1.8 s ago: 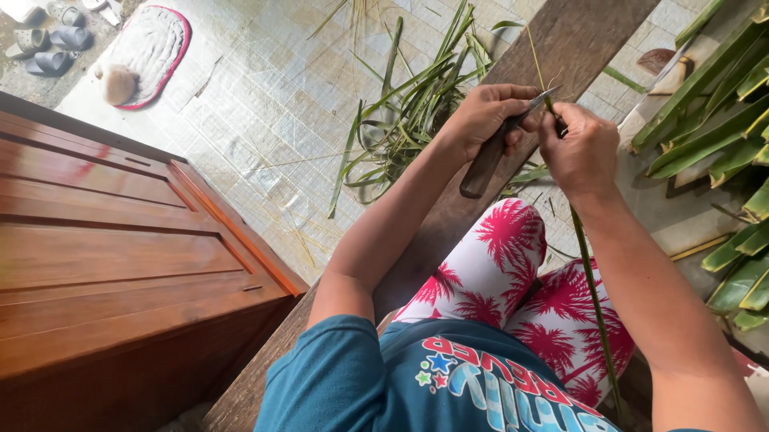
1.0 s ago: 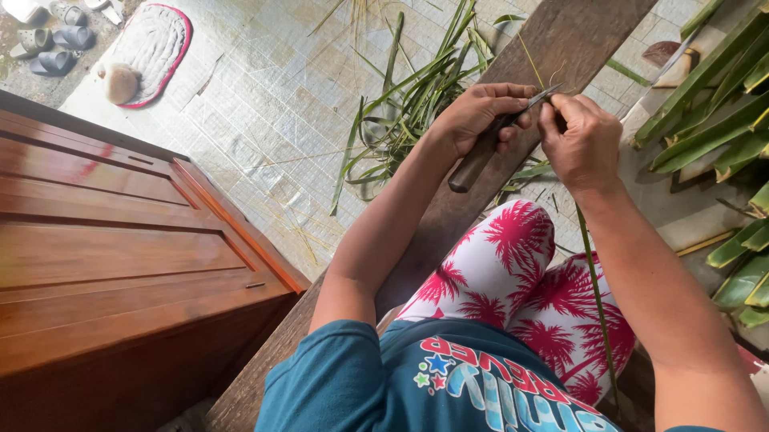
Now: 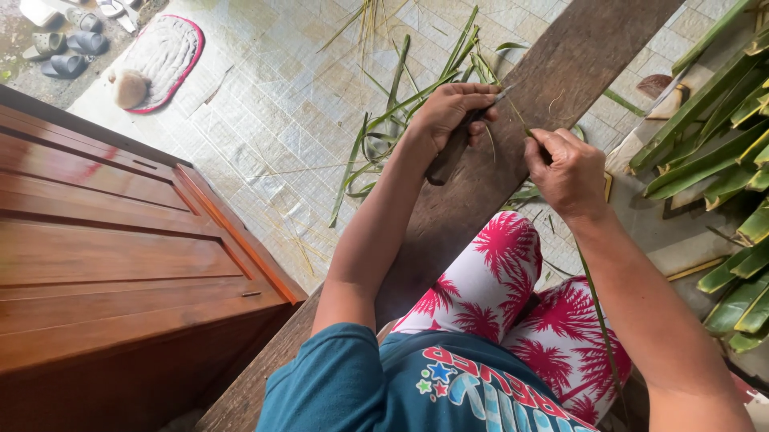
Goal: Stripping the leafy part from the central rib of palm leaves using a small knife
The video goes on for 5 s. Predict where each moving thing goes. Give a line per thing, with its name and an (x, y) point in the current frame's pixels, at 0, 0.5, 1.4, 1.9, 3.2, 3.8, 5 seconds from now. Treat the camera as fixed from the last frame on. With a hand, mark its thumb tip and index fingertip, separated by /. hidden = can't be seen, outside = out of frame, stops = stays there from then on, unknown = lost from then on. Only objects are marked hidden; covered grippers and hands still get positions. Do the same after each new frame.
small knife with wooden handle: (464, 132) (430, 103) (494, 147) (476, 133) (493, 145) (482, 138) (495, 146)
long green palm leaflet: (577, 244) (576, 247) (575, 232) (576, 231) (571, 222) (573, 225) (588, 227)
left hand: (491, 96)/(497, 89) (443, 62)/(447, 49) (526, 119)/(535, 110) (505, 100)/(513, 91) (527, 118)/(536, 112) (517, 110)/(523, 105) (532, 119)/(543, 112)
right hand: (528, 136)/(531, 133) (530, 139)/(530, 135) (542, 126)/(544, 127) (535, 129)/(535, 127) (541, 124)/(537, 136) (536, 128)/(526, 138) (560, 122)/(544, 133)

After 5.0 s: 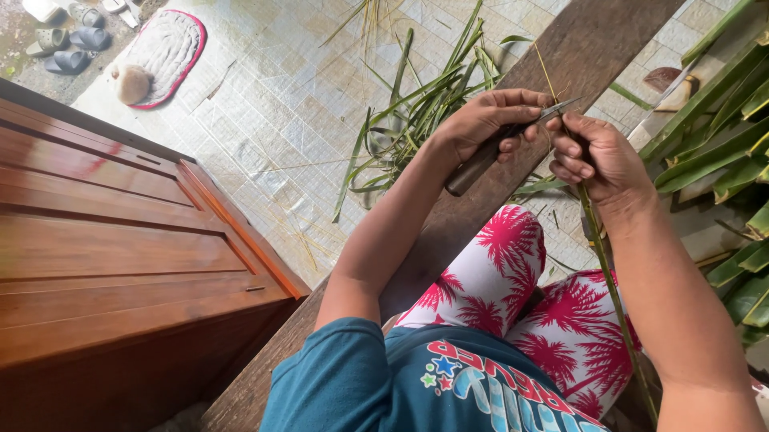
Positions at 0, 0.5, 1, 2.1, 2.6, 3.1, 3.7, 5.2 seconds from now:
small knife with wooden handle: (500, 142) (475, 124) (457, 107) (454, 99) (509, 142) (507, 138) (509, 143) (456, 124)
long green palm leaflet: (594, 223) (592, 227) (591, 226) (580, 212) (584, 200) (573, 193) (579, 207) (579, 223)
left hand: (538, 114)/(549, 106) (510, 89)/(521, 79) (479, 60)/(490, 41) (473, 56)/(484, 41) (541, 111)/(561, 97) (539, 106)/(552, 95) (539, 111)/(550, 102) (485, 78)/(496, 64)
right hand: (566, 116)/(550, 128) (557, 125)/(542, 136) (553, 126)/(541, 137) (543, 138)/(534, 151) (577, 116)/(566, 131) (551, 120)/(561, 116) (561, 113)/(555, 124) (548, 128)/(542, 137)

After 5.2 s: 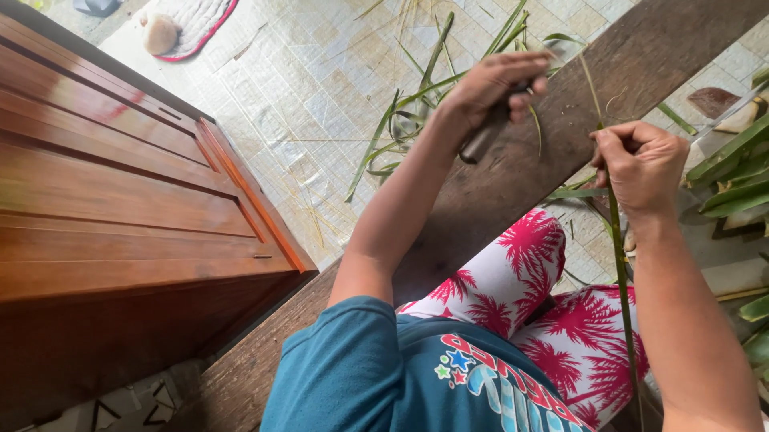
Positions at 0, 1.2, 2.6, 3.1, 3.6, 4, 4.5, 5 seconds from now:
small knife with wooden handle: (500, 114) (491, 75) (540, 133) (553, 150) (547, 152) (545, 153) (526, 131) (516, 120)
long green palm leaflet: (616, 234) (616, 236) (615, 214) (619, 217) (619, 236) (617, 240) (616, 246) (623, 239)
left hand: (542, 69)/(553, 55) (507, 18)/(515, 6) (582, 107)/(598, 93) (594, 127)/(613, 114) (590, 124)/(601, 121) (587, 117)/(595, 117) (561, 93)/(571, 92) (549, 85)/(559, 77)
right hand: (601, 131)/(592, 139) (600, 131)/(594, 137) (599, 128)/(588, 132) (624, 124)/(610, 156) (619, 129)/(615, 155) (601, 129)/(604, 156) (588, 136)/(589, 150) (603, 127)/(587, 139)

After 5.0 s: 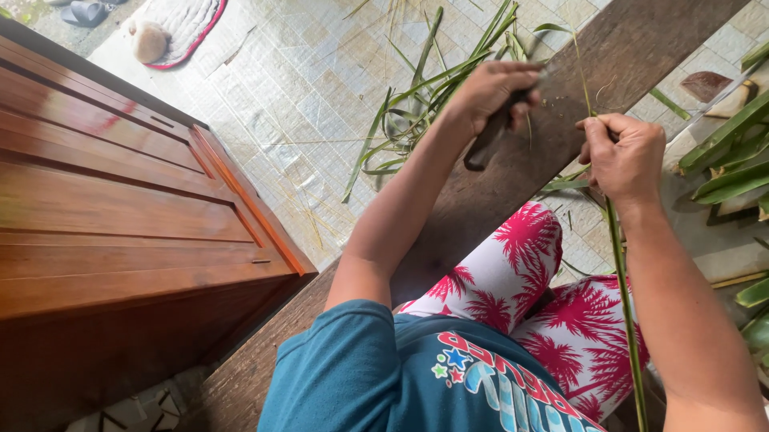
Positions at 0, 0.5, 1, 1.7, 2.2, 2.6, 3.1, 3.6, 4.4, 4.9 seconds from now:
small knife with wooden handle: (503, 116) (528, 140) (510, 118) (495, 109) (531, 142) (528, 137) (499, 114) (528, 134) (515, 122) (487, 90)
long green palm leaflet: (614, 230) (615, 228) (612, 232) (614, 234) (609, 248) (609, 255) (609, 262) (614, 230) (614, 235) (614, 237)
left hand: (534, 80)/(544, 72) (570, 116)/(580, 110) (548, 88)/(559, 80) (527, 69)/(541, 57) (572, 113)/(582, 106) (565, 108)/(577, 104) (528, 72)/(538, 65) (565, 106)/(580, 96) (551, 90)/(562, 82) (508, 49)/(517, 33)
right hand: (589, 120)/(574, 132) (589, 118)/(578, 143) (575, 122)/(563, 136) (583, 120)/(577, 125) (591, 121)/(595, 118) (586, 120)/(588, 116) (577, 126)/(576, 117) (594, 116)/(600, 144) (583, 123)/(581, 124) (578, 127)/(574, 123)

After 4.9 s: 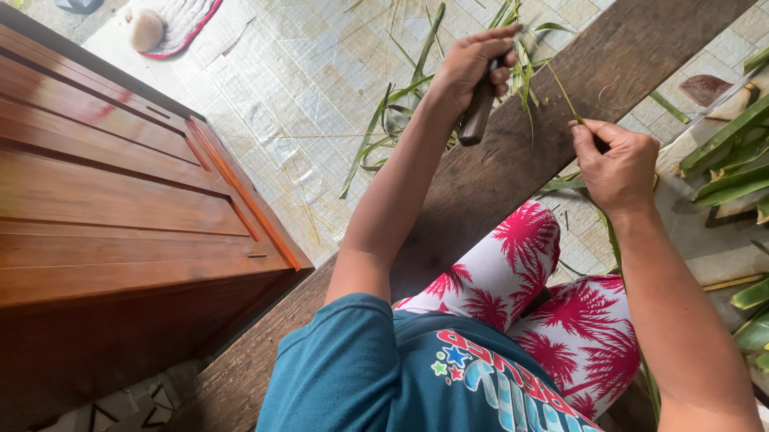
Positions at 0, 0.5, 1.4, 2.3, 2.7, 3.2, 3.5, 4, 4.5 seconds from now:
small knife with wooden handle: (489, 86) (532, 135) (496, 97) (522, 124) (503, 109) (516, 129) (525, 133) (500, 106) (529, 132)
long green palm leaflet: (613, 236) (621, 227) (619, 235) (631, 230) (631, 234) (625, 232) (622, 228) (616, 234) (605, 216)
left hand: (511, 45)/(521, 29) (571, 110)/(584, 104) (528, 57)/(544, 40) (567, 97)/(577, 90) (545, 72)/(553, 65) (563, 99)/(581, 88) (570, 111)/(582, 103) (543, 73)/(555, 66) (572, 102)/(593, 88)
right hand: (579, 125)/(575, 121) (594, 118)/(586, 133) (580, 129)/(565, 137) (596, 119)/(579, 130) (591, 124)/(574, 134) (594, 121)/(577, 131) (590, 122)/(577, 134) (577, 131)/(563, 142) (619, 107)/(584, 122)

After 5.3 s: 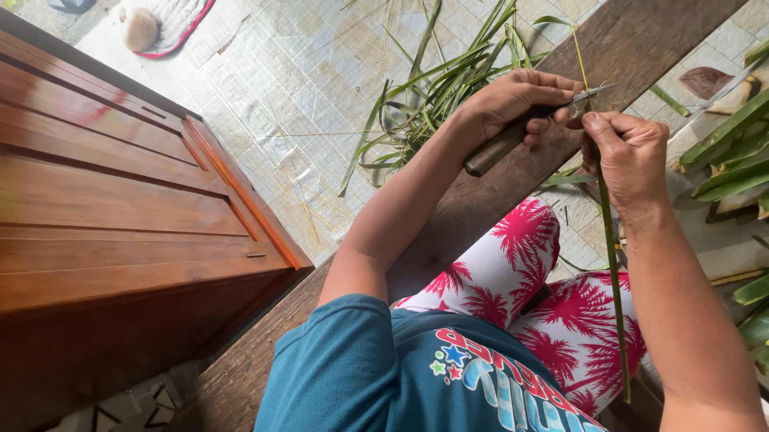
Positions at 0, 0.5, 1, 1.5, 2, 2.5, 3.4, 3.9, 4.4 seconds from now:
small knife with wooden handle: (525, 125) (497, 97) (521, 126) (523, 127) (504, 106) (477, 77) (514, 114) (486, 90) (520, 130)
long green palm leaflet: (607, 216) (609, 225) (607, 221) (608, 222) (609, 227) (609, 228) (613, 218) (616, 221) (622, 220)
left hand: (572, 97)/(581, 91) (538, 56)/(549, 49) (564, 101)/(577, 93) (568, 103)/(575, 96) (549, 75)/(556, 68) (506, 32)/(519, 22) (561, 82)/(571, 75) (525, 45)/(534, 38) (569, 96)/(590, 88)
right hand: (587, 115)/(573, 133) (573, 122)/(560, 135) (587, 115)/(575, 120) (584, 115)/(576, 128) (577, 118)/(568, 123) (574, 123)/(561, 132) (586, 116)/(570, 128) (573, 126)/(558, 138) (597, 112)/(582, 130)

